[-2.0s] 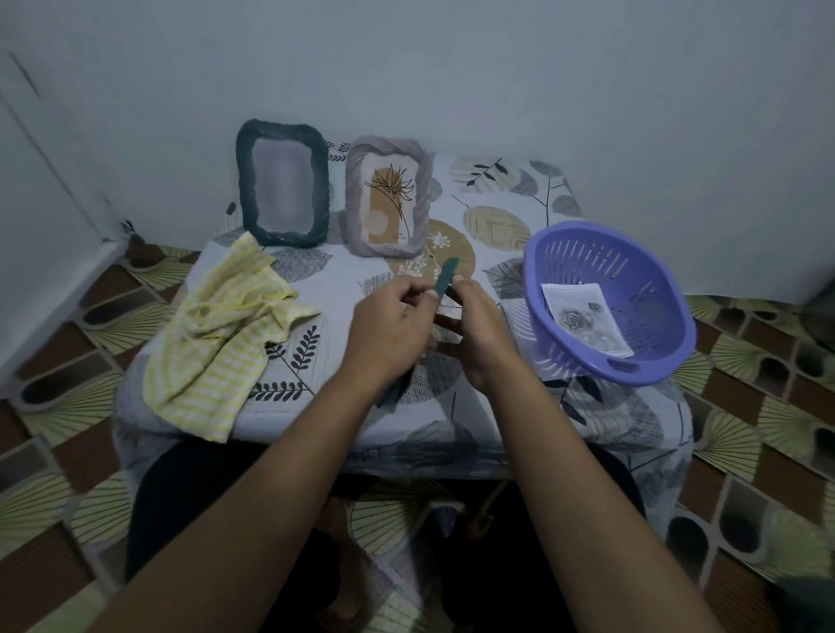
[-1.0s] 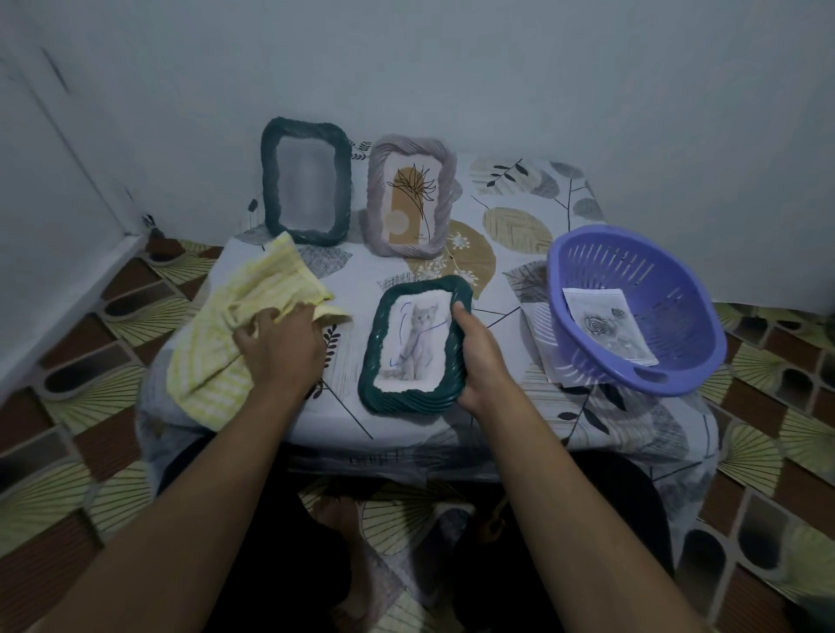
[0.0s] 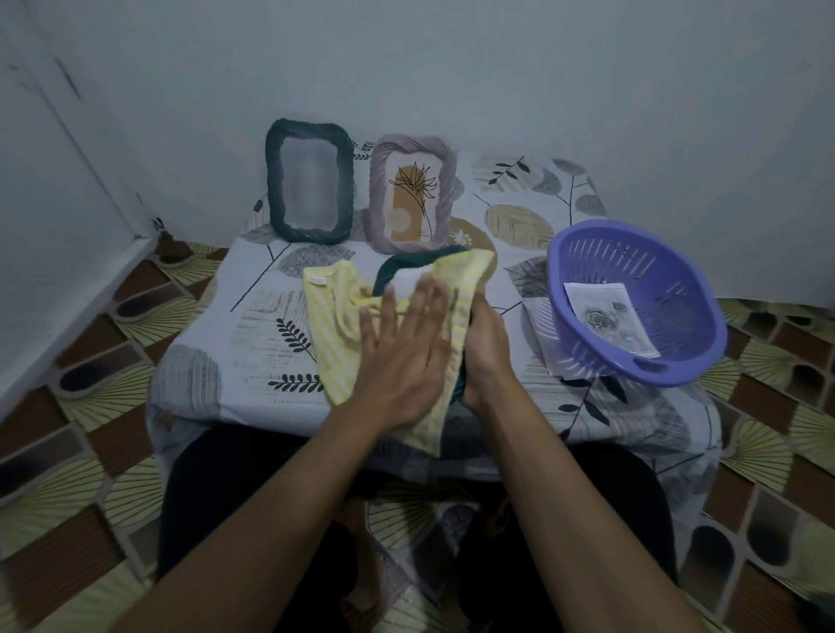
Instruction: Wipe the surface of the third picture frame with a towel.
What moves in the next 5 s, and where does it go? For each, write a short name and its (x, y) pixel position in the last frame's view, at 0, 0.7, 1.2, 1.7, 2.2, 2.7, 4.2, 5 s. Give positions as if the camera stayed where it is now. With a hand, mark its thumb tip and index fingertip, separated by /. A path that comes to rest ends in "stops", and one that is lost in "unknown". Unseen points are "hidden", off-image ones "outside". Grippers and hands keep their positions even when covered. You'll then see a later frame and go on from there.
green picture frame with cat drawing: (415, 294) (436, 318) (448, 342) (450, 340) (449, 323) (430, 335) (437, 320) (445, 304)
yellow striped towel: (385, 339) (403, 335) (398, 337) (398, 335) (385, 343) (385, 316) (385, 337) (387, 341)
left hand: (442, 328)/(435, 276) (461, 323)/(459, 279) (449, 308)/(417, 260) (437, 305)/(404, 259) (422, 339)/(419, 295) (396, 262)/(353, 230) (425, 301)/(400, 248) (430, 339)/(414, 279)
right hand: (473, 285)/(432, 292) (492, 298)/(449, 301) (476, 300)/(437, 302) (473, 293)/(436, 296) (500, 285)/(465, 283) (468, 299)/(429, 301) (469, 283)/(435, 287) (493, 266)/(457, 271)

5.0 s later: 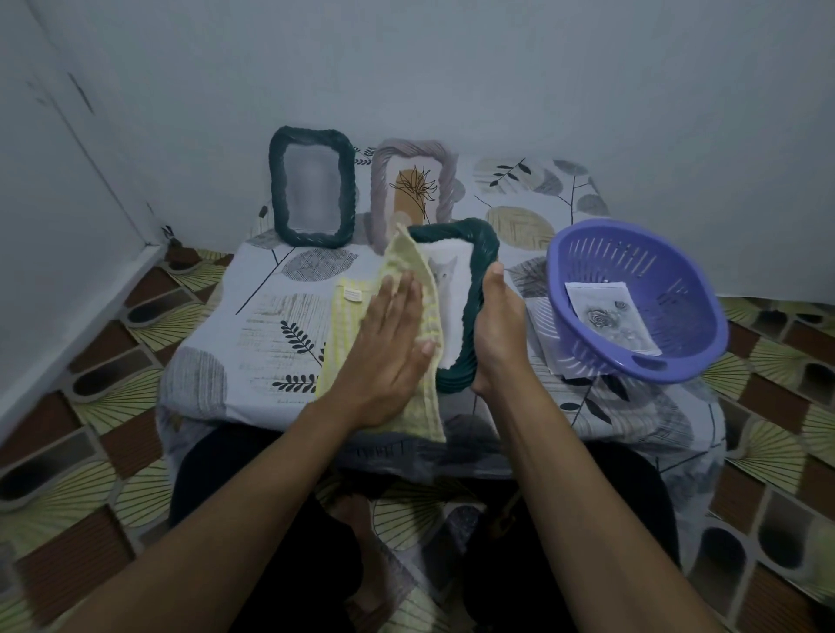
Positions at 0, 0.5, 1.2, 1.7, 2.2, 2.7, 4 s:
green picture frame with cat drawing: (444, 304) (416, 322) (422, 352) (417, 329) (437, 301) (423, 321) (426, 324)
yellow striped towel: (384, 339) (378, 326) (371, 336) (361, 345) (386, 343) (369, 350) (377, 345)
left hand: (429, 338)/(413, 279) (385, 269)/(356, 234) (389, 265)/(386, 283) (327, 284)/(345, 316) (441, 326)/(406, 279) (375, 288)/(342, 266) (386, 282)/(359, 244)
right hand: (491, 266)/(456, 272) (467, 278)/(430, 286) (459, 292)/(427, 304) (486, 287)/(435, 293) (486, 282)/(453, 291) (480, 284)/(447, 303) (483, 279)/(444, 297)

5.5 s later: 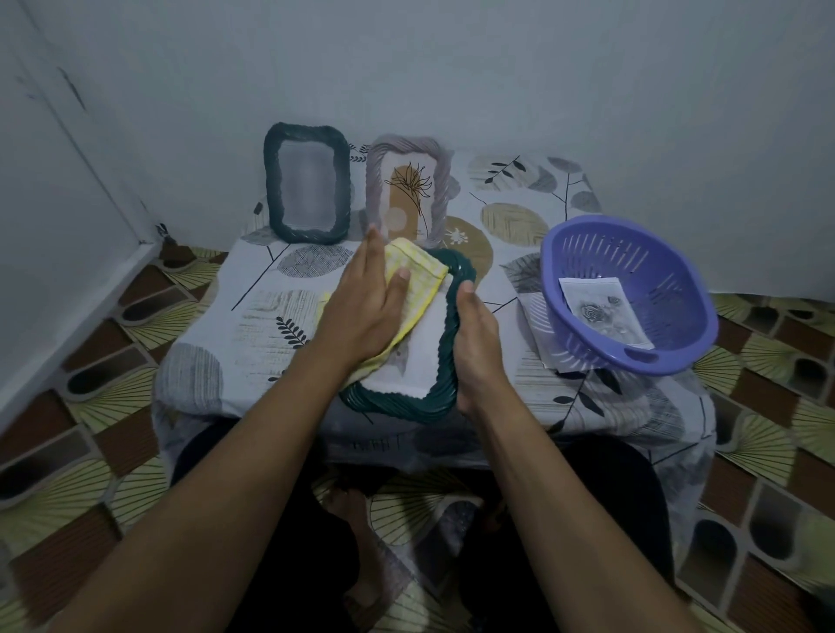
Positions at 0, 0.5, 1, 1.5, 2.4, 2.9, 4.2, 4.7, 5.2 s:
green picture frame with cat drawing: (415, 339) (447, 311) (453, 281) (412, 385) (461, 288) (449, 326) (431, 290) (440, 304) (435, 312)
yellow striped towel: (388, 308) (376, 331) (391, 319) (388, 313) (374, 350) (373, 323) (347, 339) (354, 332) (352, 326)
left hand: (404, 266)/(372, 225) (410, 301)/(383, 260) (450, 342)/(451, 281) (440, 295)/(438, 245) (434, 346)/(427, 294) (443, 312)/(441, 258) (359, 279)/(341, 268) (398, 306)/(374, 266) (409, 289)/(384, 250)
right hand: (461, 286)/(432, 285) (490, 274)/(457, 271) (479, 275)/(442, 281) (439, 294)/(416, 286) (515, 262)/(483, 258) (471, 273)/(434, 278) (512, 296)/(478, 275) (504, 283)/(455, 280) (484, 287)/(442, 289)

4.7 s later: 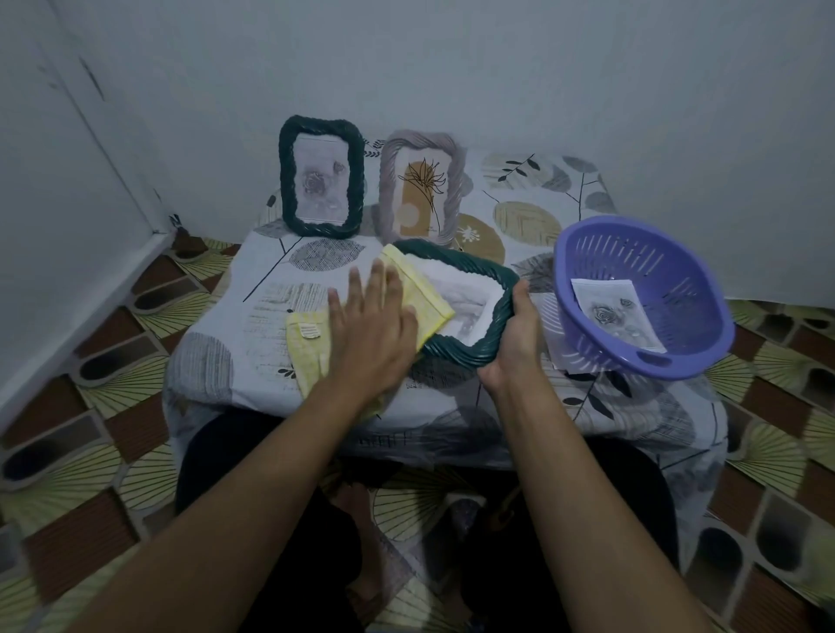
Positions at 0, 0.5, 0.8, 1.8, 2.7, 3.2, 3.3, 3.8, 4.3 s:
green picture frame with cat drawing: (451, 301) (446, 309) (470, 290) (471, 295) (468, 311) (435, 307) (436, 307) (437, 311) (431, 300)
yellow striped towel: (365, 326) (363, 321) (381, 324) (380, 320) (313, 334) (288, 319) (286, 319) (279, 313) (279, 313)
left hand: (409, 302)/(387, 262) (420, 285)/(396, 246) (454, 325)/(452, 274) (441, 331)/(457, 290) (343, 318)/(343, 304) (321, 304)/(312, 292) (328, 298)/(317, 273) (392, 309)/(393, 286) (412, 275)/(400, 229)
right hand: (517, 283)/(467, 278) (496, 286)/(453, 287) (493, 281)/(455, 282) (521, 283)/(480, 280) (536, 304)/(506, 294) (507, 298)/(488, 296) (508, 299)/(489, 297) (483, 318)/(481, 317) (468, 289)/(457, 286)

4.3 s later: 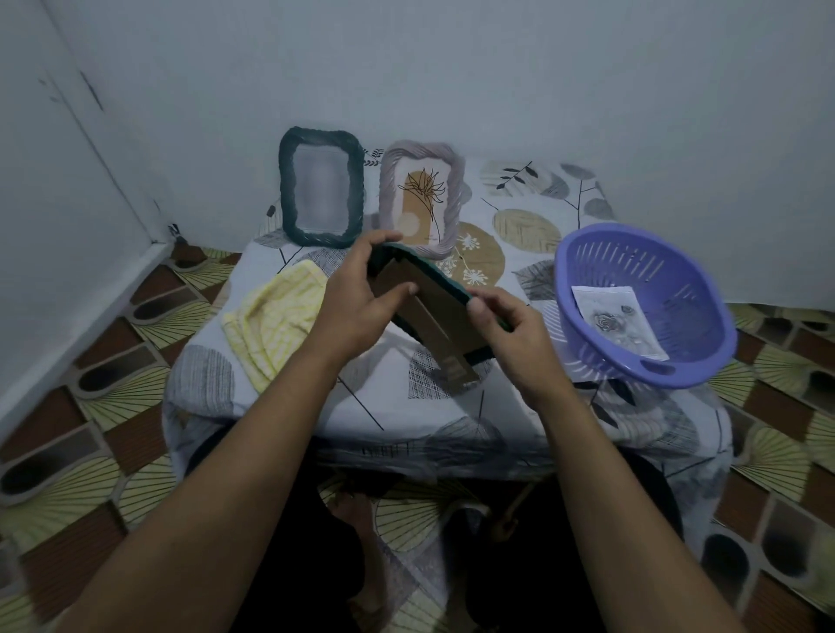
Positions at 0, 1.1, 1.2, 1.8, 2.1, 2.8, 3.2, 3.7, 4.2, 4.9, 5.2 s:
green picture frame with cat drawing: (433, 311) (442, 294) (440, 291) (482, 291) (479, 308) (476, 282) (481, 244) (515, 219) (520, 215) (513, 214) (514, 212)
left hand: (414, 286)/(401, 240) (443, 312)/(414, 270) (443, 312)/(417, 271) (449, 304)/(454, 280) (441, 319)/(448, 306) (426, 274)/(445, 293) (427, 212)/(469, 229) (464, 187)/(503, 208) (477, 191)/(512, 211) (466, 184)/(488, 204) (474, 190)/(503, 206)
right hand: (471, 300)/(459, 296) (465, 325)/(470, 307) (470, 321)/(474, 302) (486, 288)/(455, 297) (486, 295)/(472, 302) (524, 266)/(526, 252) (526, 243)/(534, 217) (550, 232)/(567, 202) (553, 227)/(562, 204) (544, 230)/(551, 205) (538, 225)/(545, 209)

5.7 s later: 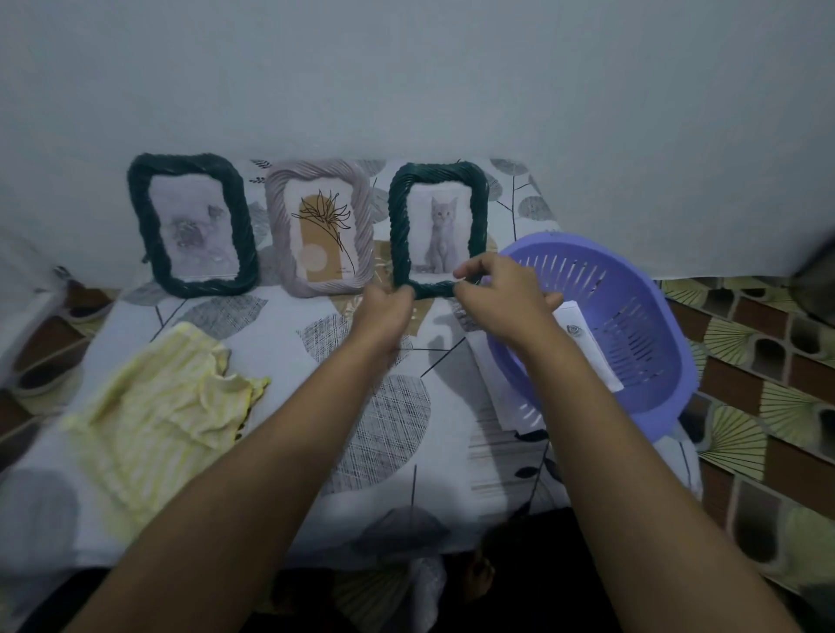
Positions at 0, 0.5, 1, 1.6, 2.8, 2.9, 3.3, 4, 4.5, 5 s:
purple plastic basket: (596, 333) (593, 330) (611, 328) (613, 333) (604, 351) stops
paper sheet with rose drawing: (501, 385) (501, 385) (520, 380) (506, 368) (357, 355) (353, 359) (368, 364) (382, 369) (392, 358) (539, 301)
left hand: (410, 289)/(407, 293) (486, 347)/(474, 319) (515, 367)/(487, 326) (477, 342)/(471, 331) (337, 349)/(335, 335) (348, 339)/(339, 332) (327, 348)/(319, 317) (346, 347)/(362, 336) (353, 345)/(376, 346) (485, 281)/(508, 272)
right hand: (462, 281)/(456, 274) (485, 333)/(495, 323) (522, 313)/(523, 323) (521, 317)/(517, 320) (376, 421)/(380, 369) (389, 400)/(382, 371) (405, 376)/(397, 359) (409, 367)/(408, 331) (421, 357)/(419, 325) (559, 299)/(557, 268)

